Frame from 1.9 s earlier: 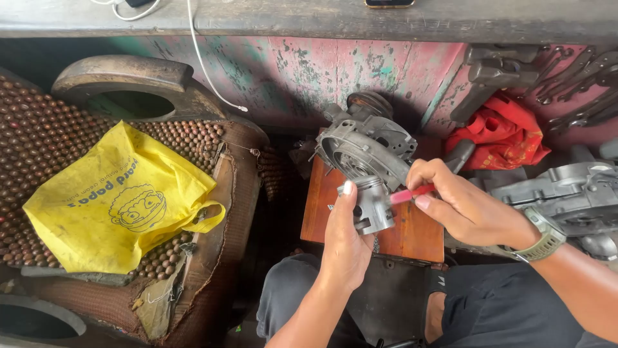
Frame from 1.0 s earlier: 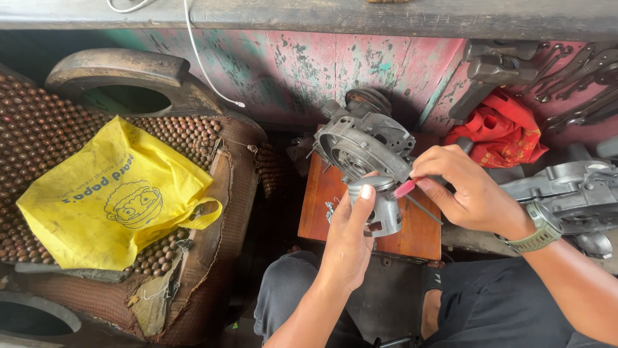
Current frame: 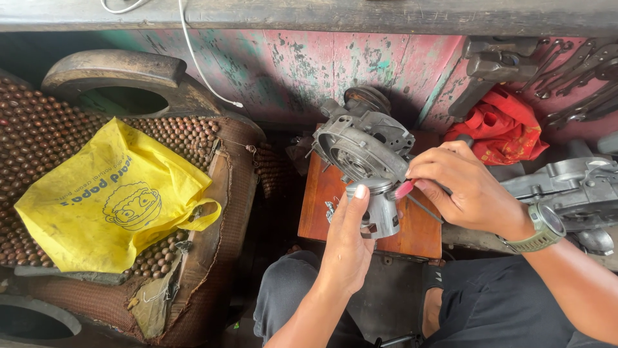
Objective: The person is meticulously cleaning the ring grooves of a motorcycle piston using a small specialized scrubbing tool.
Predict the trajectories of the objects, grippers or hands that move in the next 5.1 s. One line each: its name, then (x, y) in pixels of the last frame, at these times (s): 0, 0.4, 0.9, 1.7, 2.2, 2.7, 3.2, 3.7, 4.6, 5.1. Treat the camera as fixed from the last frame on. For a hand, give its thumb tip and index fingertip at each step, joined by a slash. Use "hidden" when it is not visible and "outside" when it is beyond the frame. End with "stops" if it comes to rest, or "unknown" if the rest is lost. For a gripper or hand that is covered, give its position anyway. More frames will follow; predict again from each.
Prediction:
silver motorcycle piston: (380, 209) (379, 209) (379, 210) (378, 211) (387, 207) (388, 207) (388, 172) (390, 174) (389, 170) (398, 164)
pink-red toothbrush: (408, 187) (408, 189) (407, 193) (406, 189) (413, 200) (417, 196) (413, 172) (421, 167) (420, 176) (427, 164)
left hand: (365, 187)/(386, 182) (365, 188)/(384, 181) (364, 189)/(383, 181) (362, 189)/(383, 183) (384, 182)/(388, 196) (385, 185)/(363, 181) (382, 145)/(362, 151) (384, 149)/(360, 152) (382, 155)/(393, 146) (387, 142)/(379, 140)
right hand: (418, 181)/(410, 178) (418, 182)/(409, 180) (416, 186)/(407, 183) (417, 182)/(406, 183) (425, 195)/(413, 191) (429, 192)/(419, 188) (424, 166)/(418, 166) (433, 162)/(423, 157) (437, 171)/(424, 168) (431, 164)/(422, 159)

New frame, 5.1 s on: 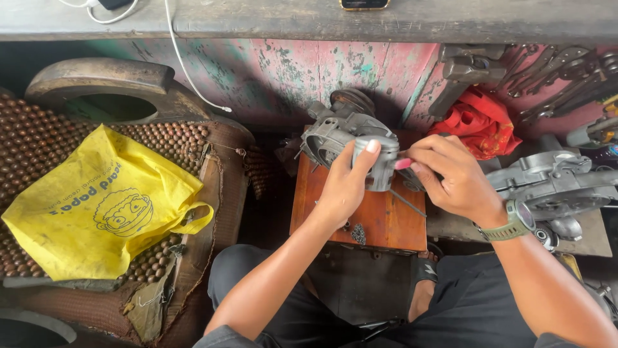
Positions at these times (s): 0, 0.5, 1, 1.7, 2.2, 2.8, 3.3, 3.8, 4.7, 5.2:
silver motorcycle piston: (381, 163) (365, 172) (362, 164) (366, 156) (365, 150) (366, 143) (367, 141) (369, 142) stops
pink-red toothbrush: (408, 162) (391, 178) (396, 159) (401, 146) (399, 139) (395, 138) (400, 131) (389, 143) (402, 138) (398, 144)
left hand: (370, 144)/(364, 141) (351, 155)/(346, 150) (350, 139)/(356, 133) (348, 134)/(371, 133) (349, 129)/(372, 130) (352, 122)/(371, 122) (352, 118)/(381, 127) (359, 123)/(378, 127) (361, 126)/(377, 127) (361, 126)/(388, 130)
right hand: (412, 162)/(403, 159) (403, 176)/(392, 172) (410, 160)/(395, 149) (415, 144)/(408, 137) (413, 136)/(406, 131) (406, 133)/(399, 130) (418, 128)/(409, 122) (405, 138)/(394, 132) (420, 132)/(409, 127) (414, 138)/(404, 133)

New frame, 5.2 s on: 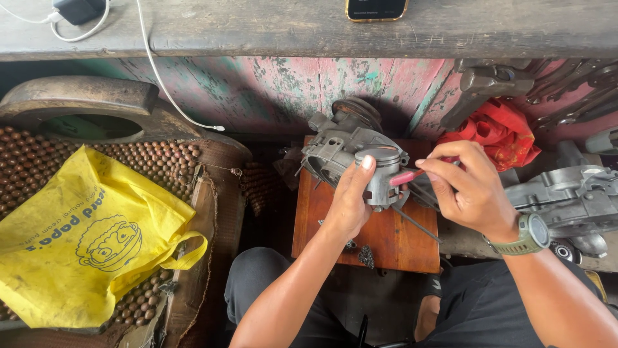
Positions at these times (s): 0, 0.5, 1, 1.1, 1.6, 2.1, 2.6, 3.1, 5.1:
silver motorcycle piston: (382, 177) (381, 176) (369, 170) (367, 167) (344, 159) (346, 157) (354, 160) (372, 168) (354, 163)
pink-red toothbrush: (413, 175) (415, 172) (405, 157) (402, 157) (376, 74) (378, 63) (408, 162) (428, 173) outside
left hand: (371, 157)/(401, 159) (371, 158)/(397, 155) (354, 147)/(386, 154) (351, 146)/(383, 150) (321, 140)/(357, 141) (323, 138)/(357, 139) (334, 141)/(365, 145) (353, 146)/(387, 156) (333, 144)/(369, 149)
right hand: (432, 168)/(420, 162) (435, 166)/(424, 160) (427, 157)/(415, 148) (420, 159)/(411, 146) (405, 60)/(365, 14) (401, 60)/(370, 5) (411, 154)/(393, 121) (420, 161)/(413, 144) outside

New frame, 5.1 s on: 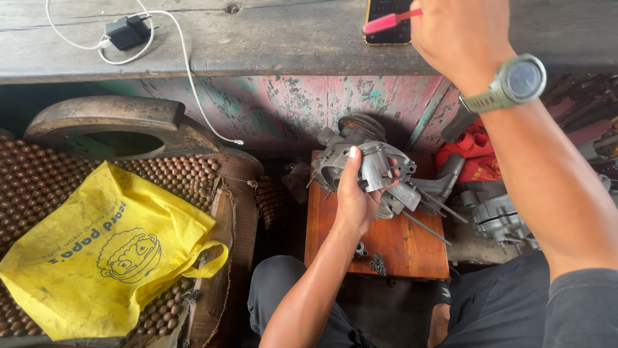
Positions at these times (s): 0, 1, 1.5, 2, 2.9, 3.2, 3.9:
silver motorcycle piston: (375, 167) (395, 179) stops
pink-red toothbrush: (406, 15) (432, 175) (423, 181) (423, 179) (424, 173) stops
left hand: (356, 149)/(387, 154) (383, 158)/(407, 167) stops
right hand: (435, 6)/(440, 20) (437, 179)/(439, 172) (427, 183)/(427, 176) (428, 180)/(427, 174) (432, 173)/(427, 167) stops

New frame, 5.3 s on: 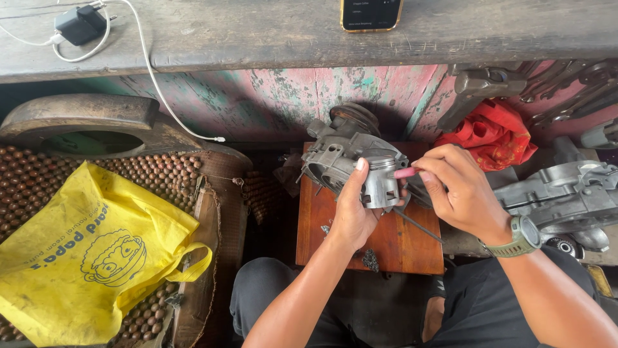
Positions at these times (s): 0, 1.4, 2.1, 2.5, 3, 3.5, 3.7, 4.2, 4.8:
left hand: (364, 158)/(397, 168) (377, 163)/(397, 165) (378, 163)/(395, 169) (374, 167)/(397, 163) (374, 169)/(393, 166) (367, 164)/(400, 169) (363, 163)/(402, 171) (360, 166)/(406, 174) (364, 167)/(408, 176)

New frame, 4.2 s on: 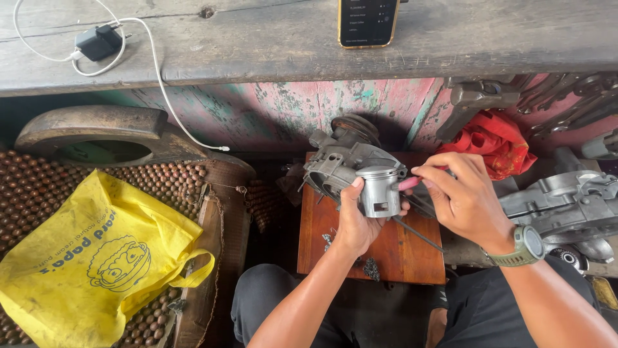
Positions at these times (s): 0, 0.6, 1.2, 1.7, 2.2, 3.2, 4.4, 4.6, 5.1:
left hand: (358, 174)/(402, 181) (361, 175)/(404, 183) (361, 174)/(405, 184) (370, 182)/(397, 180) (373, 183)/(391, 178) (366, 176)/(402, 183) (370, 177)/(402, 184) stops

